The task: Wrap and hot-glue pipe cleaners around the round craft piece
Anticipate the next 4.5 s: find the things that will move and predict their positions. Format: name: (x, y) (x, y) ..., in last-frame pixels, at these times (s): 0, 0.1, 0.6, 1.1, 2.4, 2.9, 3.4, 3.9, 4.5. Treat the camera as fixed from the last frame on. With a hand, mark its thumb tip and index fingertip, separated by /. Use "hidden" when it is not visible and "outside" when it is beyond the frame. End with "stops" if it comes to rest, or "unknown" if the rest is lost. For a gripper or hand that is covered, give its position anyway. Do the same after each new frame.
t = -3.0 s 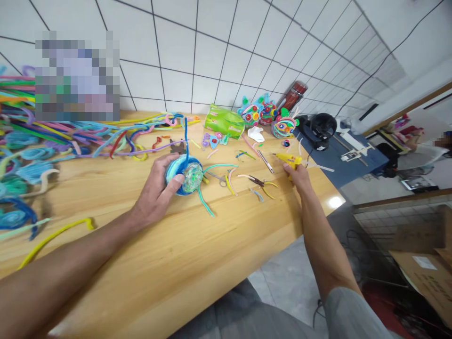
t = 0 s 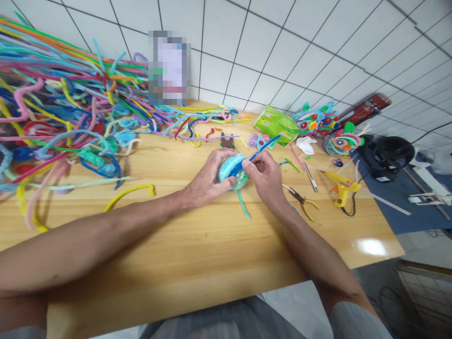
right hand: (242, 159)/(250, 167) (241, 159)/(250, 167) (240, 160)/(249, 167) (239, 161)/(249, 168) (241, 165)/(247, 166) (243, 164)/(244, 166) stops

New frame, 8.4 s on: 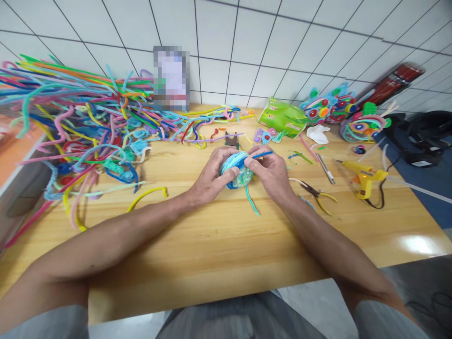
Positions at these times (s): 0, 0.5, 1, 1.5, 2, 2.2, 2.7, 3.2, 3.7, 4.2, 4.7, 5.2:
dark blue pipe cleaner: (258, 155) (256, 157) (259, 160) (258, 160) (256, 159) (255, 159) (255, 160) (255, 160) (245, 162) stops

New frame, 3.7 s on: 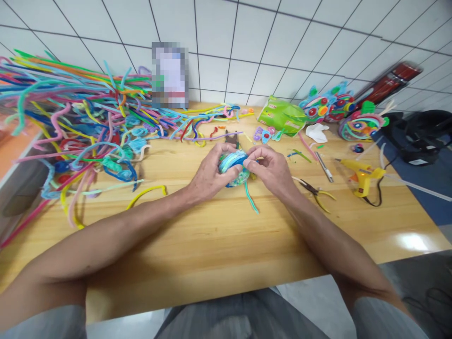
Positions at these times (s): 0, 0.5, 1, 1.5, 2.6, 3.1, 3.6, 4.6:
left hand: (240, 168)/(236, 153) (241, 169)/(239, 150) (239, 166)/(233, 150) (239, 169)/(236, 150) (243, 163)/(234, 154) (242, 163)/(235, 154) (235, 178)/(244, 147) (236, 174)/(248, 160)
right hand: (244, 162)/(248, 164) (246, 160)/(250, 163) (244, 161)/(250, 163) (244, 161)/(251, 163) (239, 165)/(245, 154) (241, 165)/(244, 154) (244, 160)/(248, 152) (249, 156)/(251, 150)

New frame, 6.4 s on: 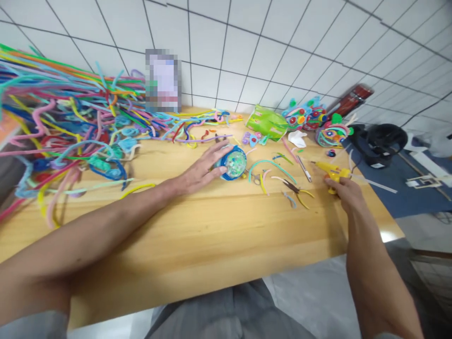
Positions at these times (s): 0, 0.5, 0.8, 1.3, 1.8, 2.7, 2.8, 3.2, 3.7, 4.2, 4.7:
yellow hot glue gun: (318, 169) (287, 163) (255, 165) (249, 171) (250, 170) (251, 169) stops

